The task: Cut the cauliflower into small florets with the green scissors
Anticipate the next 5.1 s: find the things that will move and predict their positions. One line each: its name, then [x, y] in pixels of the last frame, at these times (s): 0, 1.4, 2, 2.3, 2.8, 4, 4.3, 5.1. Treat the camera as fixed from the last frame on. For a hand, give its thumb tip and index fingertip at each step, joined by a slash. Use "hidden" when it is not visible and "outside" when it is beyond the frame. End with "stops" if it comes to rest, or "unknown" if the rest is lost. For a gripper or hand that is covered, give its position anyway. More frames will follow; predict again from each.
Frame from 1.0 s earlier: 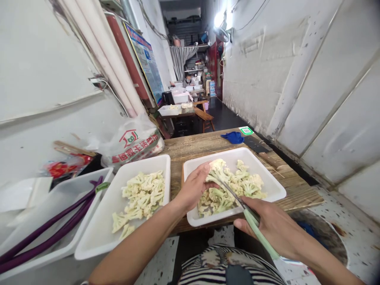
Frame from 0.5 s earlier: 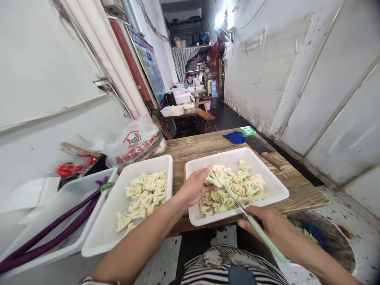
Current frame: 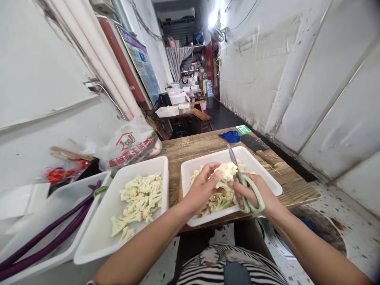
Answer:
green-handled scissors: [242, 180] [248, 179] [257, 210] [253, 207] [250, 206] [296, 213] [355, 236] outside
cauliflower floret: [226, 173] [232, 165] [213, 160] [217, 162] [219, 164] [274, 166] [332, 182] [361, 217]
left hand: [223, 173]/[223, 166] [220, 184]/[214, 164] [211, 162]/[210, 155] [216, 165]/[215, 157] [217, 165]/[216, 160] [275, 170]/[265, 160] [337, 188]/[324, 174] [370, 223]/[366, 214]
right hand: [224, 183]/[235, 190] [233, 172]/[242, 183] [251, 213]/[246, 214] [242, 218]/[247, 219] [241, 214]/[249, 220] [283, 208]/[278, 201] [342, 226]/[324, 222] [378, 245]/[358, 255]

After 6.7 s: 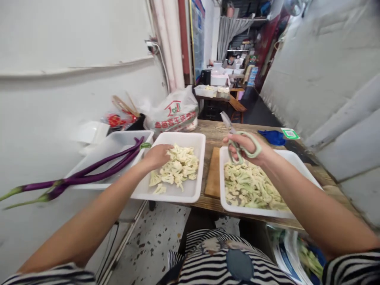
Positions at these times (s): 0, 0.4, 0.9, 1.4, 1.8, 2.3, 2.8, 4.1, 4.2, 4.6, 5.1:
green-handled scissors: [236, 139] [323, 189] [315, 230] [302, 220] [306, 218] [307, 220] [310, 221] [326, 183] [326, 184] [310, 179] [306, 178]
cauliflower floret: hidden [244, 163] [262, 157] [267, 161] [274, 167] [274, 169] [279, 169] [298, 171] [297, 171] [284, 172] [283, 158]
left hand: [169, 157]/[174, 148] [244, 178]/[247, 163] [263, 161]/[263, 154] [266, 166]/[265, 159] [279, 173]/[276, 163] [276, 174]/[275, 159] [279, 173]/[281, 161] [297, 176]/[292, 164] [293, 178]/[288, 164] [280, 177]/[285, 173] [289, 164]/[284, 167]
right hand: [224, 134]/[223, 142] [309, 182]/[294, 187] [324, 229]/[285, 222] [296, 216]/[272, 206] [299, 210]/[276, 210] [295, 218]/[288, 225] [293, 217]/[295, 227] [306, 178]/[313, 190] [306, 179]/[314, 193] [290, 180]/[299, 187] [292, 180]/[302, 191]

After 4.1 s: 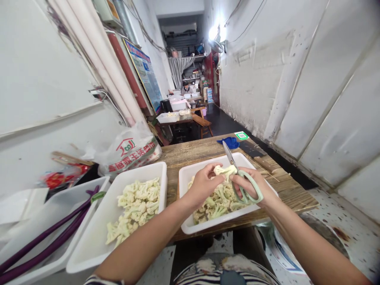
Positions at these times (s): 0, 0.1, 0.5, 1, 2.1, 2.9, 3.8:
green-handled scissors: [240, 175] [240, 175] [233, 175] [235, 175] hidden outside outside
cauliflower floret: [225, 171] [225, 171] [219, 175] [213, 165] [239, 170] outside outside
left hand: [226, 175]/[224, 166] [225, 178]/[222, 167] [219, 181]/[223, 175] [217, 169]/[218, 171] [255, 182]/[244, 171] [373, 231]/outside [364, 224]/[361, 227]
right hand: [226, 176]/[238, 183] [225, 177]/[238, 185] [220, 182]/[230, 184] [226, 179]/[236, 185] unknown

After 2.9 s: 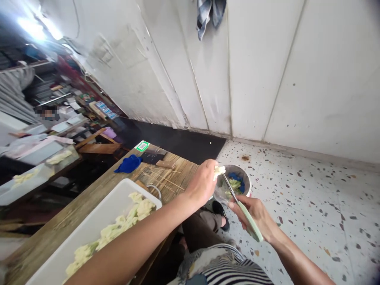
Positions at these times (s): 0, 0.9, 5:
green-handled scissors: [239, 204] [238, 201] [157, 201]
left hand: [214, 176]/[219, 168] [217, 170]/[220, 170] outside/[45, 278]
right hand: [226, 204]/[235, 213] [227, 199]/[229, 204] [148, 205]/[155, 188]

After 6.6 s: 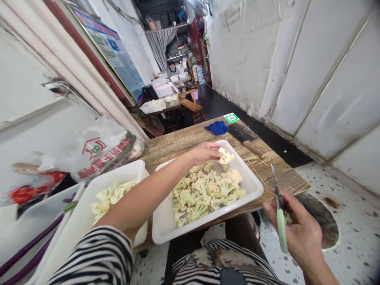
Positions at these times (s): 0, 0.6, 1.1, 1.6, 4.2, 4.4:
green-handled scissors: [279, 204] [239, 236] [230, 232] [263, 235] hidden [278, 220]
cauliflower floret: [225, 158] [198, 166] [196, 174] [206, 184] hidden hidden
cauliflower floret: hidden hidden hidden hidden [187, 172] [180, 165]
left hand: [225, 156]/[225, 150] [196, 186]/[207, 183] [195, 196]/[203, 192] [212, 190]/[214, 175] [188, 175]/[185, 166] [185, 168]/[182, 162]
right hand: [265, 206]/[273, 192] [230, 241]/[221, 233] [216, 233]/[217, 237] [269, 245]/[241, 241] unknown

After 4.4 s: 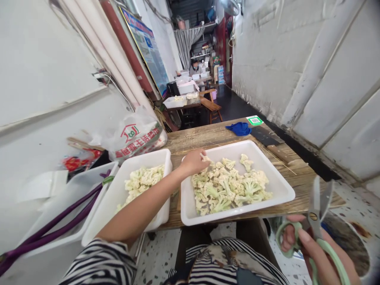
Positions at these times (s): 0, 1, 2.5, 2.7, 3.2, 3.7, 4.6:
green-handled scissors: [313, 228] [266, 214] [267, 211] [268, 213] [261, 215] [246, 212] [243, 221]
cauliflower floret: [205, 159] [237, 173] hidden hidden hidden hidden hidden
cauliflower floret: hidden hidden [200, 170] [202, 169] [203, 162] [198, 163] [213, 166]
left hand: [210, 162]/[207, 156] [247, 184]/[237, 168] [195, 184]/[200, 181] [196, 182]/[200, 182] [197, 159]/[209, 159] [199, 169]/[202, 157] [208, 171]/[216, 161]
right hand: [297, 228]/[289, 220] [250, 208]/[258, 227] [268, 206]/[250, 215] [267, 210]/[251, 222] [260, 214]/[246, 222] [245, 209]/[230, 220] [233, 222]/[231, 231]

